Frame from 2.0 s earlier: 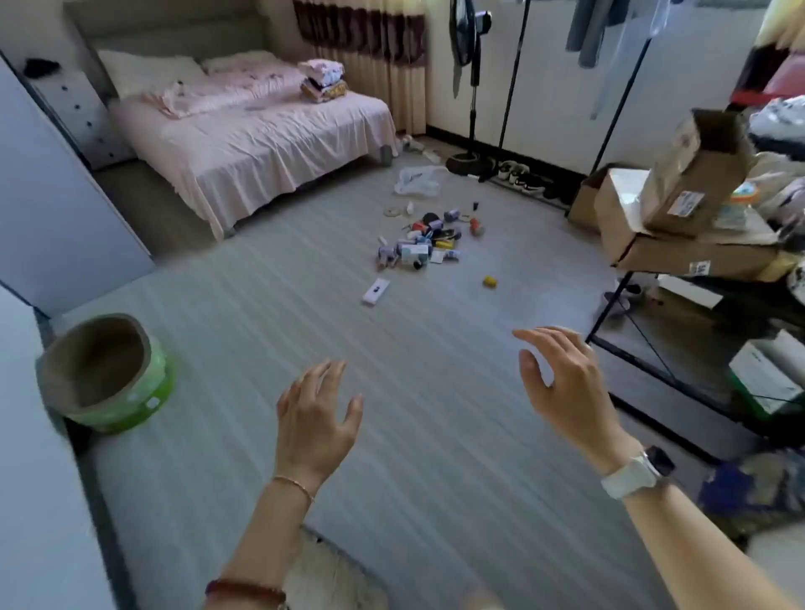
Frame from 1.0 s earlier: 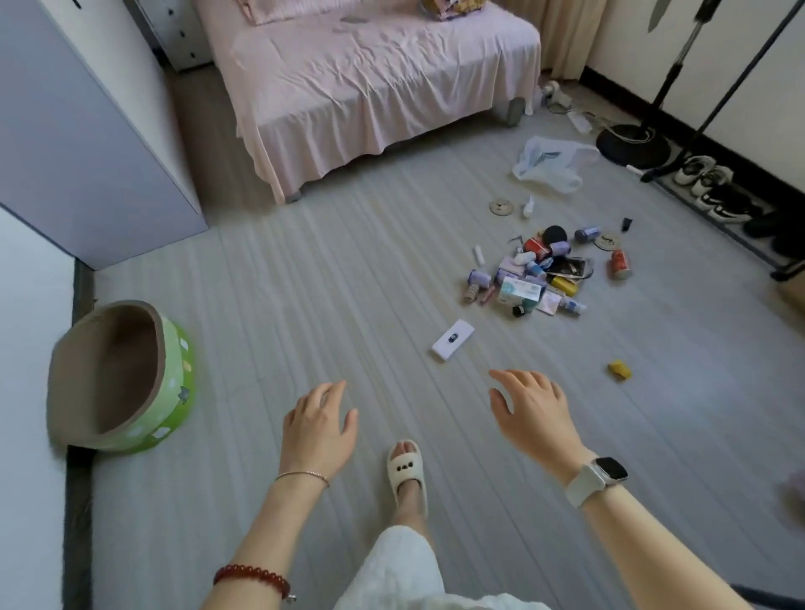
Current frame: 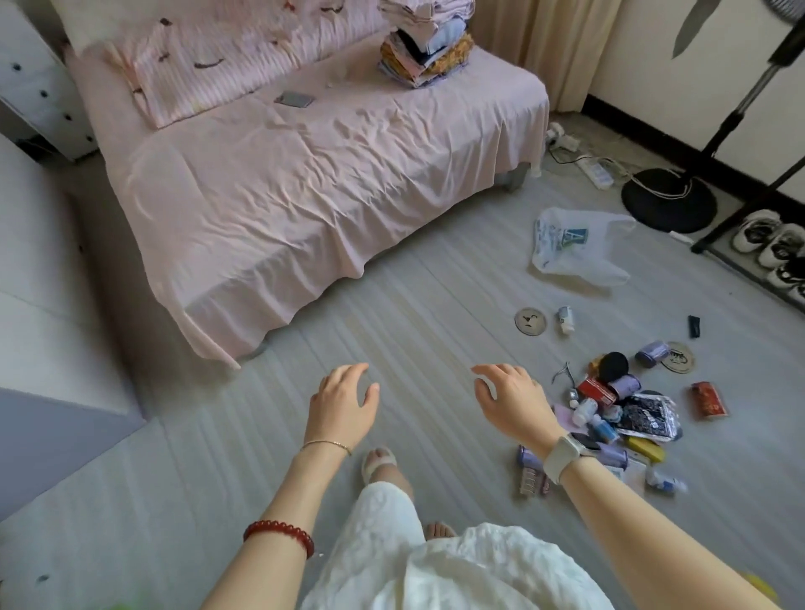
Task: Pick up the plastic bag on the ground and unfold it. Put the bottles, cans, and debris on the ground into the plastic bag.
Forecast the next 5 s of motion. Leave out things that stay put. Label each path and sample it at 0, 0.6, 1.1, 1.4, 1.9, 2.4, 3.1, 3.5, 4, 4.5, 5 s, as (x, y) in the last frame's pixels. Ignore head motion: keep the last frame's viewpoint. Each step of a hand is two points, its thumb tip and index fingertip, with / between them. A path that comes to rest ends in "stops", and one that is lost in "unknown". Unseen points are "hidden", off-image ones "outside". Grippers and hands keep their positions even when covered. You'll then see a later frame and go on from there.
white plastic bag with blue logo: (579, 245) (579, 245) (579, 245) (579, 245) (579, 245) (616, 247) (685, 296) (646, 308) (653, 302) (642, 296) (632, 291)
left hand: (371, 384)/(362, 364) (451, 144)/(453, 139) (583, 79)/(586, 81) (643, 88)/(647, 93) (623, 210)/(628, 199) (670, 220)/(665, 227) (671, 256)/(663, 258) (700, 270)/(717, 281) (640, 305)/(659, 309) (660, 289)/(660, 287) (644, 283)/(646, 288)
right hand: (479, 377)/(473, 365) (528, 176)/(532, 178) (631, 122)/(635, 133) (670, 131)/(672, 143) (623, 250)/(624, 264) (675, 278)/(673, 282) (661, 309)/(676, 315) (612, 314)/(625, 316) (648, 318)/(671, 324) (630, 307)/(636, 313) (638, 315)/(648, 315)

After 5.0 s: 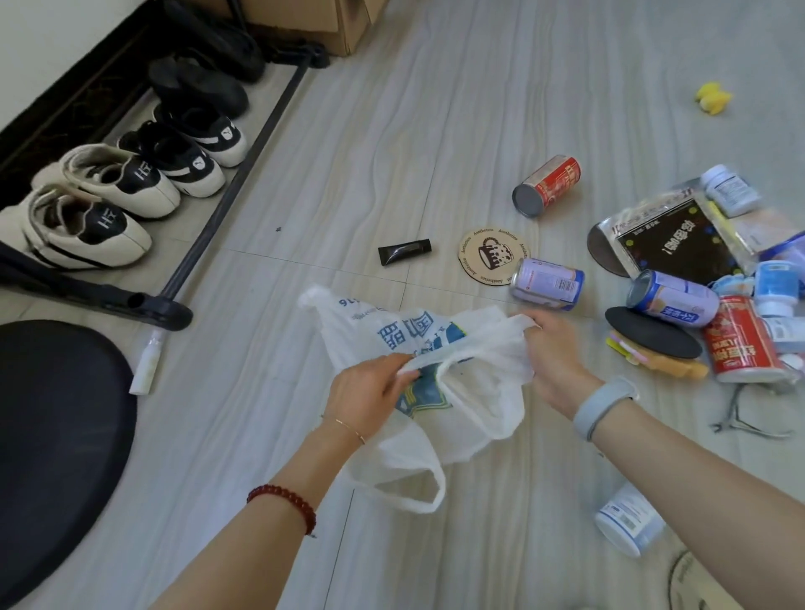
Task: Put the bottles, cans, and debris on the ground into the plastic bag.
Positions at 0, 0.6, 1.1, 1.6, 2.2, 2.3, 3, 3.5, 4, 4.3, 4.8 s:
white plastic bag with blue logo: (425, 384) (452, 416) (425, 393) (439, 426) (443, 420) (449, 409) (445, 359) (463, 366) (464, 380) stops
white pill bottle with blue label: (630, 518) (630, 518) (630, 518) (630, 518) (630, 518) (630, 518) (638, 518) (501, 363) (473, 380) stops
small white tube: (146, 365) (146, 365) (146, 365) (146, 365) (146, 365) (146, 365) (146, 365) (146, 365) (146, 365) (150, 339) (192, 332)
small black tube: (405, 252) (405, 252) (405, 252) (405, 252) (405, 252) (405, 252) (405, 252) (405, 252) (405, 252) (403, 251) (377, 268)
left hand: (415, 364)/(405, 354) (399, 387)/(397, 388) (442, 374)/(409, 320) (398, 361)/(394, 369) (428, 462)/(426, 374) (422, 441)/(413, 355) (500, 425)/(479, 370) (444, 406)/(440, 379) (259, 316)/(249, 300) (172, 354)/(125, 340) (197, 340)/(187, 324)
right hand: (523, 333)/(504, 312) (546, 363)/(529, 354) (521, 360)/(507, 335) (514, 407)/(502, 363) (481, 461)/(460, 388) (504, 447)/(477, 374) (598, 545)/(625, 459) (480, 393)/(493, 337) (379, 306)/(368, 281) (369, 260)/(371, 233) (380, 269)/(373, 266)

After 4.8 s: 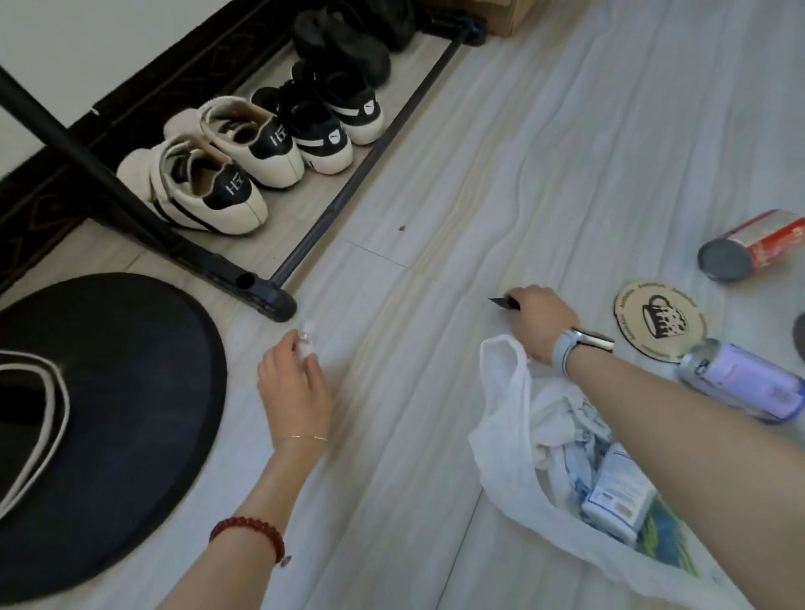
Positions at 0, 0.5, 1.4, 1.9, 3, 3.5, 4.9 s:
small white tube: (304, 342) (636, 442) hidden hidden hidden hidden hidden
small black tube: (508, 302) (711, 460) outside outside hidden hidden hidden
round coaster with face drawing: hidden hidden outside outside (648, 486) (703, 494) (703, 494)
black round coaster: outside outside outside outside hidden (658, 484) (658, 484)
purple can: (745, 381) (745, 381) (745, 381) (745, 381) (745, 381) (745, 381) (656, 387)
orange and pink snack packet: outside outside outside outside outside outside (729, 522)
left hand: (307, 351)/(298, 328) (629, 459)/(613, 419) outside outside (580, 392)/(556, 365) (685, 369)/(672, 320) (688, 427)/(631, 357)
right hand: (520, 309)/(508, 300) (690, 422)/(705, 399) outside outside (660, 471)/(677, 428) outside (726, 446)/(730, 426)

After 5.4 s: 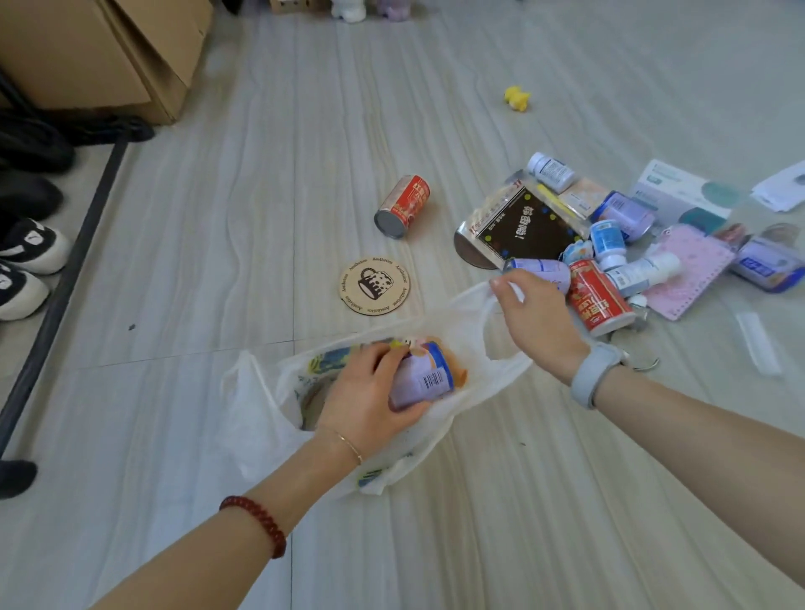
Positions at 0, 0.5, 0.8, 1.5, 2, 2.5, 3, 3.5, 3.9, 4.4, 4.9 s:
white plastic bag with blue logo: (377, 402) (385, 404) (383, 397) (396, 395) (396, 416) (410, 416) (410, 416) (410, 416) (410, 416) (427, 408) (405, 397)
round coaster with mug drawing: (375, 285) (375, 285) (375, 285) (375, 285) (375, 285) (375, 285) (375, 285) (352, 270) (309, 379) (323, 463) (265, 433)
purple can: (538, 273) (538, 273) (538, 273) (538, 273) (538, 273) (538, 273) (511, 280) (462, 293) (399, 389) (392, 386) (346, 371)
left hand: (427, 402)/(405, 354) (345, 370)/(311, 348) (302, 309)/(310, 327) (397, 402)/(374, 354) (393, 470)/(358, 368) (400, 315)/(380, 299) (390, 299)/(331, 278) (325, 257)/(321, 245) (281, 334)/(298, 337) (345, 376)/(335, 384) (279, 345)/(277, 342)
right hand: (495, 273)/(490, 283) (481, 333)/(494, 300) (479, 313)/(499, 338) (466, 327)/(450, 287) (473, 446)/(470, 354) (503, 307)/(499, 274) (502, 288)/(509, 255) (443, 293)/(467, 248) (371, 392)/(395, 342) (368, 391)/(396, 354) (341, 383)/(336, 352)

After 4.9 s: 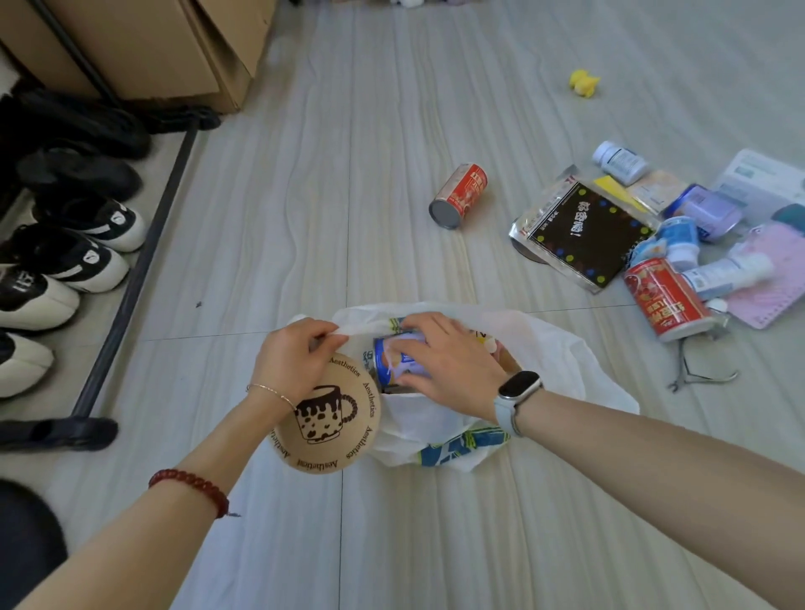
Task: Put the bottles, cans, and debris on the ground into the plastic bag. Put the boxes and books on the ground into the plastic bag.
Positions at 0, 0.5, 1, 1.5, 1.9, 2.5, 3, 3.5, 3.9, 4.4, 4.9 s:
white plastic bag with blue logo: (459, 390) (445, 373) (458, 383) (447, 386) (438, 372) (422, 394) stops
round coaster with mug drawing: (323, 414) (319, 397) (409, 320) (428, 352) stops
purple can: (402, 360) (387, 341) (387, 341) (387, 341) (387, 341) hidden hidden hidden hidden hidden hidden
black and silver foil snack bag: (584, 229) (584, 229) (584, 229) (584, 229) (584, 229) (584, 229) (584, 229) (589, 221) (597, 146) (464, 236) (426, 216)
red can: (667, 299) (667, 299) (667, 299) (667, 299) (667, 299) (667, 299) (663, 293) (655, 293) (640, 287) (565, 248) (468, 322)
left hand: (341, 329)/(337, 326) (323, 313)/(324, 318) (385, 252)/(380, 257) (387, 315)/(327, 282) (343, 272)/(346, 267) (509, 268)/(488, 249) (607, 278)/(591, 235) (598, 257)/(589, 231) (557, 166)/(550, 161) (403, 189)/(421, 173) (350, 192)/(370, 176)
right hand: (399, 370)/(394, 340) (495, 269)/(494, 265) (497, 286)/(493, 295) (518, 330)/(522, 292) (554, 290)/(541, 282) (621, 292)/(629, 263) (640, 321)/(685, 296) (635, 320)/(684, 296) (630, 310)/(670, 286) (569, 264)/(579, 225) (491, 340)/(490, 307)

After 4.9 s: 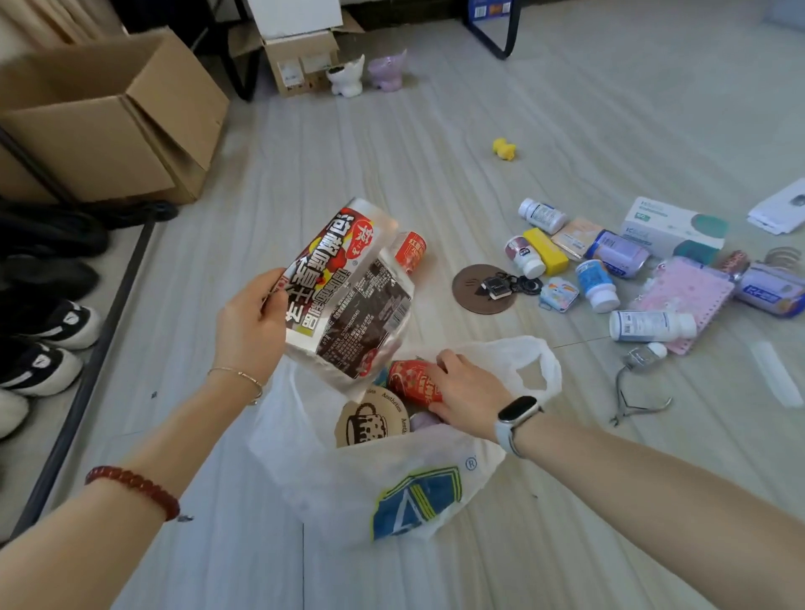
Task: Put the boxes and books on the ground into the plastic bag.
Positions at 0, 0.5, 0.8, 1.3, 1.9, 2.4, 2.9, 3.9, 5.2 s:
white plastic bag with blue logo: (390, 447) (391, 461) (401, 458) (430, 464) (459, 421) (459, 421) (459, 421) (420, 434) (467, 397)
black and silver foil snack bag: (348, 299) (405, 328) (412, 384) (435, 451) stops
red can: (415, 382) (420, 378) (423, 375) (428, 371) (428, 371) (428, 371) (428, 371) (428, 371) hidden
metal nippers: (631, 404) (631, 404) (631, 404) (631, 404) (627, 402) (673, 441) (602, 372) hidden hidden
small clear bottle with white cap: (645, 356) (645, 356) (645, 356) (645, 356) (645, 356) (645, 356) (541, 325) hidden hidden
left hand: (275, 287)/(294, 270) (335, 308)/(354, 286) (368, 350)/(384, 337) (433, 377)/(424, 357) (586, 327)/(569, 310) (650, 364)/(626, 351) (555, 333)/(536, 319) (360, 302)/(356, 323) (509, 252)/(488, 231)
right hand: (433, 400)/(431, 367) (507, 367)/(512, 358) (527, 360)/(523, 357) (520, 365)/(515, 367) (619, 427)/(635, 423) (699, 450)/(692, 440) (619, 383)/(612, 375) (549, 319)/(542, 334) (627, 299)/(615, 266)

